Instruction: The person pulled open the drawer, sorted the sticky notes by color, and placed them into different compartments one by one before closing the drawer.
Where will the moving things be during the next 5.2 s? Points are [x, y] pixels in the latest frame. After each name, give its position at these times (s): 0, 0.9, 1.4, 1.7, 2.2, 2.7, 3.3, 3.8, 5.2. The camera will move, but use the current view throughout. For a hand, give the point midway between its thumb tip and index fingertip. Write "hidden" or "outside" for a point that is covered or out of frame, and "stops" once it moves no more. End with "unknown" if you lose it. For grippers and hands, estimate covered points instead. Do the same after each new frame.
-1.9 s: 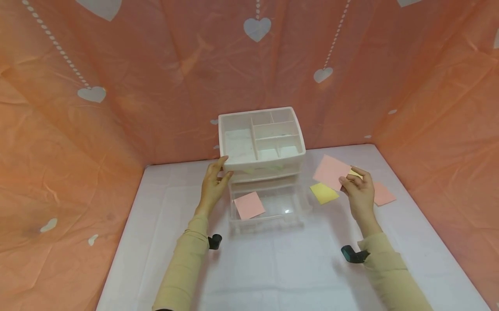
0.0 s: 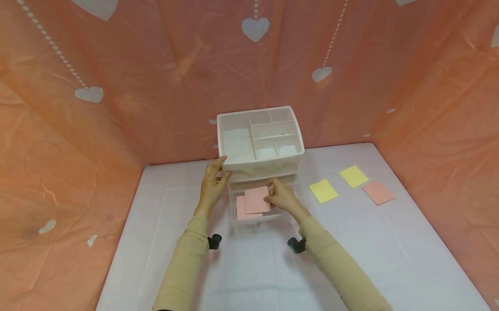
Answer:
right hand: [262, 193] [264, 194] [262, 188] [271, 183] [304, 167] [344, 165] [376, 186] [383, 196] [385, 200]

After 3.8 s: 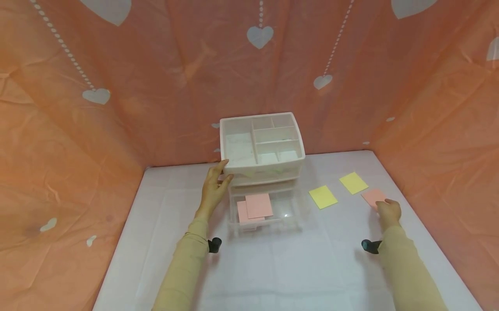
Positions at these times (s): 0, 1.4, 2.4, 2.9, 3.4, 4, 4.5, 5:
pink sticky note pad: [375, 199] [375, 196] [368, 185] [363, 176] [344, 168] [304, 179] [285, 190] [278, 205]
right hand: [382, 202] [384, 206] [377, 194] [369, 183] [350, 173] [315, 178] [293, 185] [281, 197]

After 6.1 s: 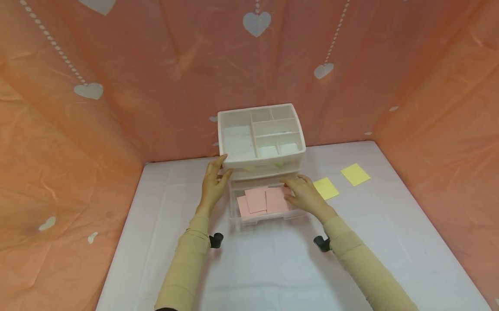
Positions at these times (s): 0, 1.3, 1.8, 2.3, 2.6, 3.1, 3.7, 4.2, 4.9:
clear plastic drawer: [269, 206] [269, 206] [269, 206] [269, 203] [267, 198] [266, 196] [265, 192] [265, 185] [264, 180]
right hand: [280, 189] [276, 217] [274, 222] [276, 217] [270, 214] [271, 211] [271, 198] [266, 188] [264, 186]

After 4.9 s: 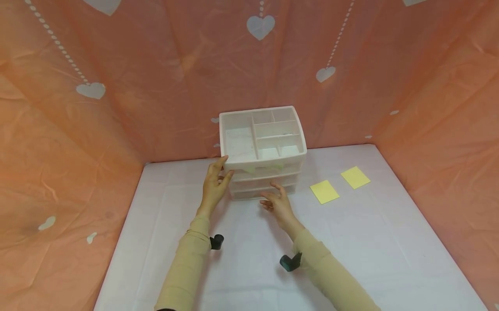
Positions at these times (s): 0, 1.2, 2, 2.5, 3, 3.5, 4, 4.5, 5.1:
clear plastic drawer: [262, 193] [264, 193] [265, 201] [266, 206] [267, 211] stops
right hand: [265, 188] [268, 194] [273, 202] [276, 211] [279, 221] [279, 223] [275, 226] [301, 196] [327, 181]

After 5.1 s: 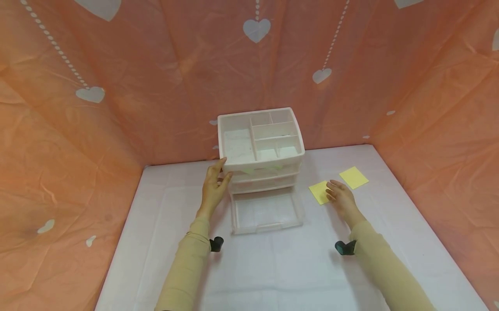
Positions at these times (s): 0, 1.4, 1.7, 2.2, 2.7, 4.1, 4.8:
yellow sticky note pad: [320, 193] [323, 192] [324, 192] [326, 193] [326, 193] [323, 188] [298, 187]
right hand: [325, 182] [328, 198] [328, 199] [333, 198] [334, 196] [334, 188] [310, 186]

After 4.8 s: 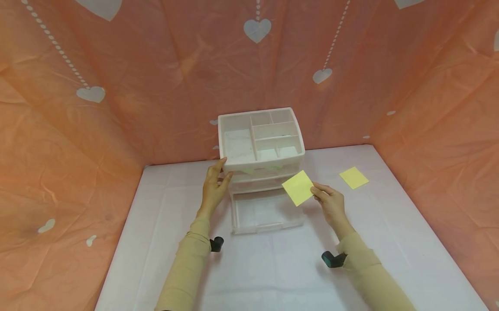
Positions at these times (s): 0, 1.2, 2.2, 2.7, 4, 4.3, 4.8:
yellow sticky note pad: [299, 187] [255, 207] [253, 211] stops
right hand: [310, 186] [262, 200] [259, 206] [260, 211] [275, 195] [293, 186] [329, 178]

